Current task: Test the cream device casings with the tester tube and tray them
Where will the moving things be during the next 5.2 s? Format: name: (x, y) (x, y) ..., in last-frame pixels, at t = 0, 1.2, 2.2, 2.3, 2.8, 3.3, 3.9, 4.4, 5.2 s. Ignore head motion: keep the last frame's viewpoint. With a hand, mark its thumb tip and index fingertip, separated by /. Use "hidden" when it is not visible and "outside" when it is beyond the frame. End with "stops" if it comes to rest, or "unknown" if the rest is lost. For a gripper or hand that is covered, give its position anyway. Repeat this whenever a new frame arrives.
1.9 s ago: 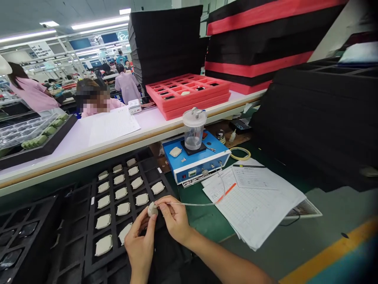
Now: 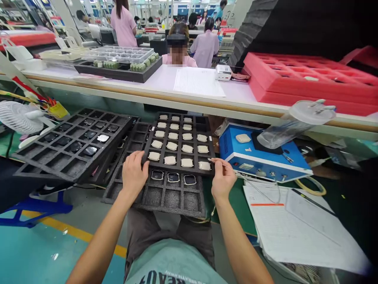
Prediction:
clear tester tube: (257, 188) (256, 183) (252, 180) (252, 180) (252, 180) (252, 180) (255, 181) stops
black foam tray of cream casings: (180, 144) (192, 133) stops
left hand: (148, 162)/(148, 155) (199, 160)/(192, 156) stops
right hand: (219, 160)/(214, 161) (214, 165)/(210, 160) (211, 165)/(209, 159) (211, 165)/(209, 159) (211, 165)/(208, 160) (210, 163)/(207, 159) stops

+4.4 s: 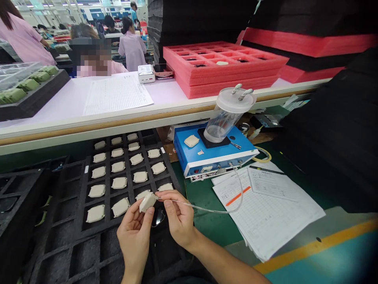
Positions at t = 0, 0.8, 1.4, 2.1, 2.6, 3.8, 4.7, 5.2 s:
clear tester tube: (220, 211) (221, 213) (220, 213) (234, 220) (224, 207) (226, 223) (221, 221) (222, 222)
cream device casing: (148, 202) (149, 203) (148, 203) (152, 145) hidden (151, 144) stops
left hand: (153, 207)/(144, 198) (154, 207)/(147, 199) (154, 208)/(146, 199) (156, 147)/(150, 142) (156, 152)/(154, 144) (151, 215)/(143, 203) (152, 215)/(144, 212) (152, 216)/(144, 211)
right hand: (167, 201)/(159, 199) (168, 202)/(160, 200) (167, 202)/(159, 200) (178, 201)/(170, 199) (171, 195)/(162, 191) (171, 211)/(164, 209) stops

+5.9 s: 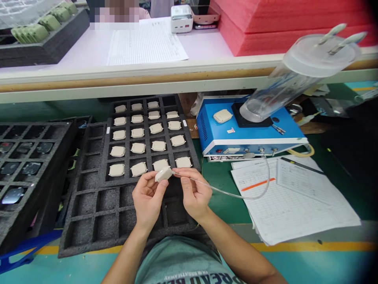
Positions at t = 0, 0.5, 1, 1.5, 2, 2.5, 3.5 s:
clear tester tube: (242, 197) (238, 192) (241, 191) (243, 188) (240, 183) (239, 188) (241, 194)
left hand: (167, 180)/(159, 175) (166, 177)/(158, 171) (165, 175)/(156, 170) (164, 174)/(152, 169) unknown
right hand: (183, 178)/(178, 175) (181, 175)/(176, 172) (182, 173)/(175, 171) (182, 171)/(175, 168) (182, 166)/(174, 162) (183, 170)/(175, 168) (180, 175)/(174, 173)

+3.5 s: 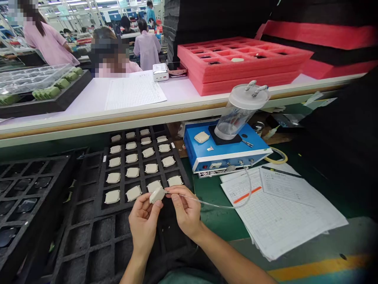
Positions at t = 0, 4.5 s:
clear tester tube: (227, 207) (197, 201)
black foam tray of cream casings: (141, 169) (131, 166)
left hand: (161, 199)/(154, 195) (96, 171)/(94, 178)
right hand: (174, 195)/(168, 194) outside

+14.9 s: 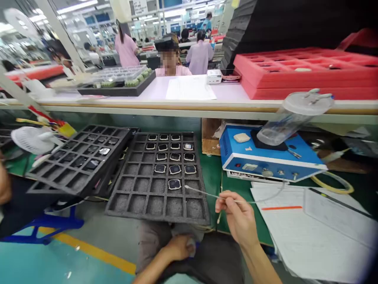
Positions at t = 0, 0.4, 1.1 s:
clear tester tube: (257, 202) (263, 209) (276, 214)
right hand: (227, 197)/(220, 197) (205, 203)/(201, 201) (230, 179)/(223, 177)

